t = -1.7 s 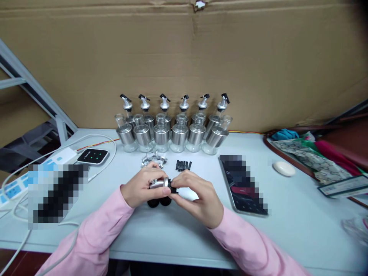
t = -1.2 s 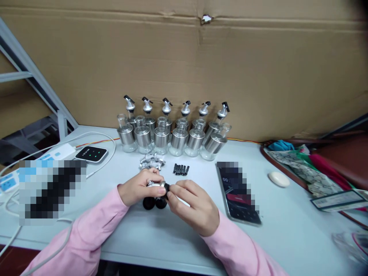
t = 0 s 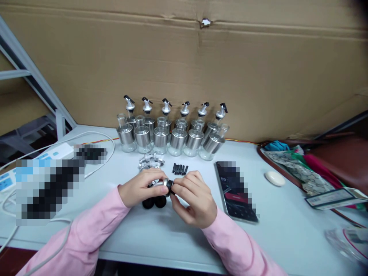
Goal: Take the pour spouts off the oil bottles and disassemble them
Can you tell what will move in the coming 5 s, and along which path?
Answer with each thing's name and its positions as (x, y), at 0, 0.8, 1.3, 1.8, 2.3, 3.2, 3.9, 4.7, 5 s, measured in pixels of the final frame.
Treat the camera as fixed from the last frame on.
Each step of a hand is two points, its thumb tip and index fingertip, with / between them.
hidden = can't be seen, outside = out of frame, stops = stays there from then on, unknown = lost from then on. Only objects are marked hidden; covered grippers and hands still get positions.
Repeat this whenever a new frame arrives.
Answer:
silver spout body: (160, 183) (140, 152) (138, 156) (141, 157) (142, 158) (139, 157) hidden hidden hidden
black round spout stopper: (170, 185) (191, 168) (187, 169) (165, 175) (155, 179) stops
glass and steel oil bottle: (212, 130) (212, 130) (212, 130) (212, 130) (212, 130) (212, 130) (212, 128) (225, 162) (200, 174)
silver spout body: (221, 112) (221, 112) (221, 112) (221, 112) (221, 112) (221, 112) (219, 112) (245, 164) (192, 174)
black spout lever: (224, 107) (224, 107) (224, 107) (224, 107) (224, 107) (224, 107) (223, 106) (259, 162) (189, 177)
left hand: (171, 189)/(166, 191) (144, 155)/(138, 149) (144, 155)/(142, 152) (145, 156)/(145, 153) (146, 157)/(146, 154) (143, 157)/(142, 157) (142, 158)/(137, 162) (146, 166)/(142, 167) (161, 190)/(159, 164)
right hand: (173, 194)/(170, 194) (191, 172)/(191, 168) (188, 171)/(186, 167) (170, 177)/(164, 178) (161, 176)/(154, 179) (208, 152)/(225, 141) (215, 121)/(218, 118) (229, 170)/(239, 146) (191, 181)/(189, 163)

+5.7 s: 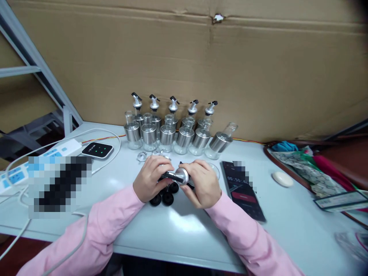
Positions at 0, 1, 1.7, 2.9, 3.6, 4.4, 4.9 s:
glass and steel oil bottle: (202, 175) (207, 177) (221, 154) (223, 143) stops
silver spout body: (181, 176) (174, 175) (164, 160) (166, 161) (165, 165) (166, 179) (166, 181)
black spout lever: (174, 177) (167, 177) (157, 163) (159, 164) (162, 167) (171, 174) (172, 176)
black round spout stopper: hidden (181, 175) (172, 159) (174, 159) hidden hidden hidden
left hand: (172, 180)/(174, 171) (166, 179)/(170, 171) (160, 164)/(162, 160) (161, 164)/(166, 161) (163, 168)/(166, 167) (173, 178)/(171, 181) (176, 186)/(165, 184)
right hand: (182, 186)/(176, 171) (174, 184)/(174, 163) (216, 151)/(237, 127) (227, 150)/(227, 140) (217, 154)/(230, 136) (172, 182)/(172, 172) (172, 187)/(168, 171)

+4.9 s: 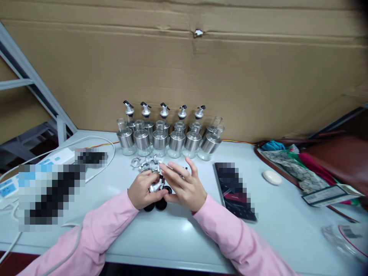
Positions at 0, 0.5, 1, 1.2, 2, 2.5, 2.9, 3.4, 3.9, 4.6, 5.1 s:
silver spout body: (156, 186) (155, 188) (158, 193) (158, 193) (158, 196) (150, 185) (151, 183) (153, 183) (155, 186) (159, 183) (163, 185)
black spout lever: (162, 180) (162, 183) (165, 186) (167, 187) (177, 188) (193, 169) (189, 172) (186, 171) (184, 171) hidden hidden
left hand: (166, 189)/(156, 188) (172, 206)/(154, 190) (173, 198)/(161, 193) (170, 194)/(162, 193) (165, 193)/(171, 189) (161, 183)/(161, 176) (161, 180)/(161, 175) (162, 181)/(160, 172) (160, 184)/(160, 180) (163, 183)/(165, 181) (165, 185)/(167, 184)
right hand: (162, 191)/(159, 175) (160, 195)/(159, 174) (161, 199)/(161, 178) (161, 197)/(162, 179) (180, 181)/(174, 187) (192, 160)/(189, 166) (197, 169)/(189, 169) (192, 171)/(185, 170) (190, 173)/(182, 171) (171, 181)/(168, 180) (171, 183)/(167, 185)

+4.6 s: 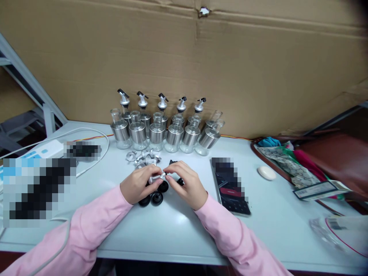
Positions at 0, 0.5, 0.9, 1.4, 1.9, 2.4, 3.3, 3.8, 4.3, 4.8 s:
silver spout body: (155, 179) (160, 180) (161, 180) (155, 175) (155, 175) (155, 175) (157, 174) (164, 172) (166, 176) (165, 176)
small black spout cap: (165, 174) (167, 178) (169, 177) (183, 163) (184, 172) (186, 181) hidden hidden hidden hidden
right hand: (169, 176)/(165, 175) (168, 178)/(164, 180) (170, 175)/(169, 184) (183, 163)/(183, 164) (187, 178)/(186, 177) (192, 180)/(186, 181) (178, 168)/(174, 168) (165, 180)/(170, 174) (164, 180)/(172, 179) (164, 183)/(173, 182)

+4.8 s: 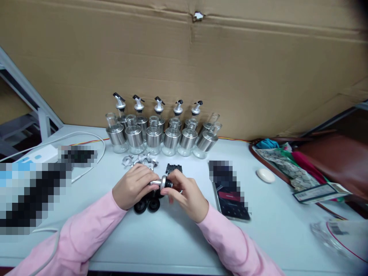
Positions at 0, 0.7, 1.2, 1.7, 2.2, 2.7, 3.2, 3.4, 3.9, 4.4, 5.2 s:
silver spout body: (160, 182) (156, 186) (153, 188) (151, 187) (154, 182) (154, 184) (151, 188) (122, 162) (132, 160) (134, 162) (136, 161)
black round spout stopper: (168, 182) (163, 187) (159, 189) (157, 188) (161, 185) (162, 186) (160, 190) (173, 187) (174, 174) (167, 205) (163, 203)
left hand: (156, 184)/(158, 182) (153, 182)/(149, 189) (152, 179)/(143, 190) (150, 175)/(136, 189) (149, 181)/(150, 182) (152, 187)/(152, 180) (147, 194)/(145, 187) (109, 160)/(121, 168) (129, 158)/(132, 158) (138, 170)/(139, 157) (139, 167)/(140, 155)
right hand: (160, 189)/(169, 187) (160, 193)/(167, 196) (160, 194)/(161, 201) (164, 192)/(155, 196) (160, 194)/(160, 181) (161, 188)/(163, 193) (157, 196)/(160, 193) (173, 189)/(171, 189) (180, 179)/(175, 171) (169, 212)/(166, 205) (173, 207)/(166, 201)

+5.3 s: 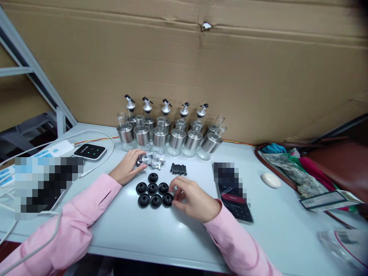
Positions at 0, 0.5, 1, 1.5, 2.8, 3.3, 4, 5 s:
glass and steel oil bottle: (197, 126) (197, 126) (197, 126) (197, 126) (207, 167) (196, 177) (196, 175) (201, 153)
silver and black pour spout: (202, 110) (202, 110) (202, 110) (202, 110) (206, 161) (177, 180) (161, 181) (150, 165)
left hand: (146, 164)/(146, 154) (146, 165)/(147, 154) (142, 160)/(144, 150) (142, 159)/(144, 149) (162, 177)/(167, 165) (166, 191)/(172, 169) (159, 184)/(153, 185) (154, 167)/(150, 166)
right hand: (178, 202)/(171, 196) (178, 201)/(170, 197) (194, 160)/(195, 155) (198, 114)/(208, 118) (199, 169)/(207, 156) (171, 190)/(175, 173) (168, 185)/(176, 175) (201, 155)/(199, 153)

